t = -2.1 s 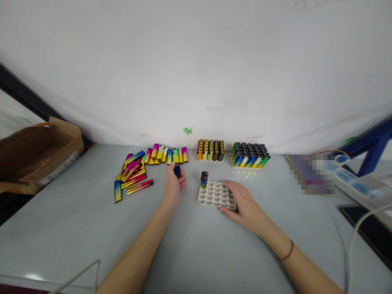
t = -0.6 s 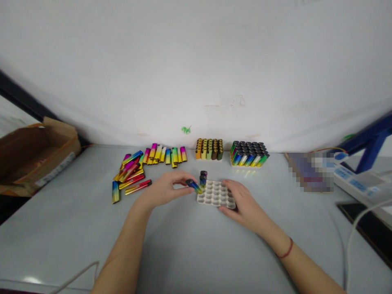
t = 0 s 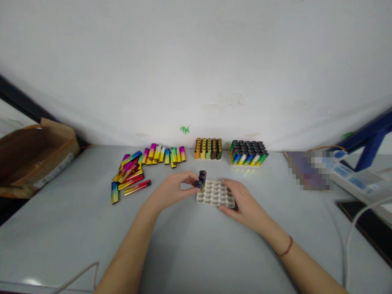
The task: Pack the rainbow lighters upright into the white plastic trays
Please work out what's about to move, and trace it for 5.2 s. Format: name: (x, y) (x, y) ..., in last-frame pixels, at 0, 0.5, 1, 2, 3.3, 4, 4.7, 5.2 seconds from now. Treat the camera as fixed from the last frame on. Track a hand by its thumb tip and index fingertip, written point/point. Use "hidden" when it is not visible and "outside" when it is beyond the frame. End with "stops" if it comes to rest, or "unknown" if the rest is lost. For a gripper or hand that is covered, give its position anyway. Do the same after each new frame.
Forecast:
green-gold gradient lighter: (173, 154) (173, 154) (173, 154) (170, 160) hidden (173, 172) (177, 172) (186, 172)
left hand: (200, 190)/(201, 184) (202, 190)/(202, 186) (202, 191)/(197, 188) (174, 171)/(177, 162) unknown

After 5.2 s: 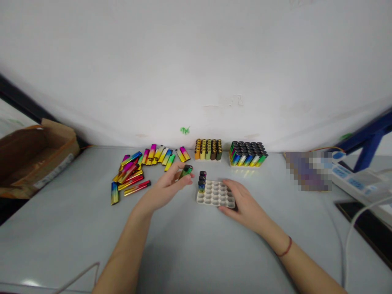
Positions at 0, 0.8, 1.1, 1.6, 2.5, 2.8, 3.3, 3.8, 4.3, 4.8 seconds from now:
green-gold gradient lighter: (186, 172) (197, 190) (199, 191) stops
red-gold gradient lighter: (138, 188) (138, 188) (138, 188) (138, 188) (138, 188) (138, 188) (150, 185) (169, 174) (180, 175) (178, 176)
left hand: (193, 177)/(190, 172) (199, 195)/(201, 190) (200, 196)/(201, 190) (201, 196)/(197, 192) (198, 196)/(195, 191) (148, 182)/(146, 181) (158, 181)/(158, 183) (175, 172)/(175, 178) (178, 158)/(185, 171) (177, 163)/(182, 178)

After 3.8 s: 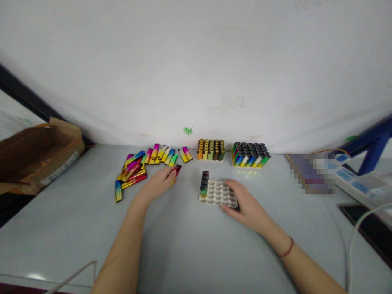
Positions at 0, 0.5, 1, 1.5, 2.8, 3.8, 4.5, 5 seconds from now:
red-gold gradient lighter: (173, 173) (184, 174) (182, 175) (180, 174) (190, 185) (200, 193) (202, 193) (206, 194)
left hand: (178, 171)/(178, 177) (181, 158)/(188, 171) (180, 163)/(184, 178) (178, 162)/(183, 176) (195, 190)/(195, 186) (206, 198)/(205, 193) (203, 197)/(197, 190) (204, 196)/(201, 194)

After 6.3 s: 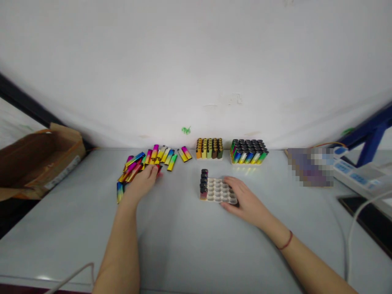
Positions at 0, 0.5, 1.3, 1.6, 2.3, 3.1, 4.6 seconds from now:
red-gold gradient lighter: (154, 171) (164, 170) (183, 168) (186, 171) (189, 174) (189, 171) (218, 173)
left hand: (160, 168)/(159, 175) (184, 157)/(181, 167) (180, 156)/(186, 170) (183, 161)/(188, 175) (189, 165)/(193, 178) (189, 163)/(191, 164) (219, 173)/(216, 170)

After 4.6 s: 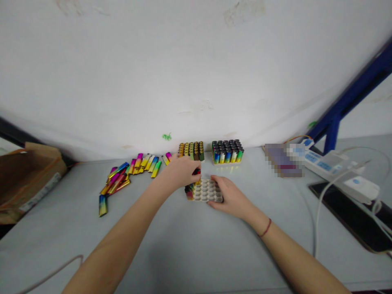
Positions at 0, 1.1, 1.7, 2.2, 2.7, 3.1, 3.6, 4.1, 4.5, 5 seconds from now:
green-gold gradient lighter: (156, 169) (156, 169) (156, 169) (161, 178) (163, 175) (166, 178) (163, 180) (163, 179) (163, 180) (168, 182)
left hand: (200, 175)/(197, 173) (176, 153)/(177, 157) (150, 172)/(149, 171) (160, 184)/(161, 177) (166, 173)/(164, 175) (167, 167)/(169, 173) (161, 169)/(167, 181) (160, 167)/(167, 180) (160, 168)/(165, 182) (166, 169)/(170, 184)

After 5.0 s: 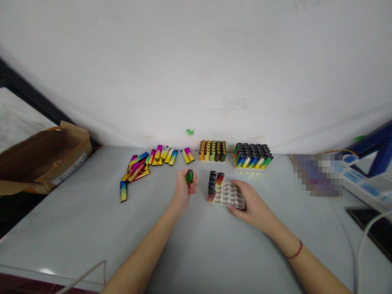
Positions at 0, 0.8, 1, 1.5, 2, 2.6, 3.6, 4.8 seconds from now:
green-gold gradient lighter: (189, 178) (190, 175) (190, 169) (222, 179) (216, 181) stops
blue-gold gradient lighter: (173, 157) (173, 157) (173, 157) (173, 157) (173, 157) (173, 157) (175, 157) (189, 176)
left hand: (189, 165)/(191, 181) (188, 163)/(194, 171) (193, 165)/(191, 162) (224, 183)/(226, 179) (220, 183)/(223, 181) (220, 179)/(223, 179) (176, 167)/(179, 166) (189, 163)/(191, 174)

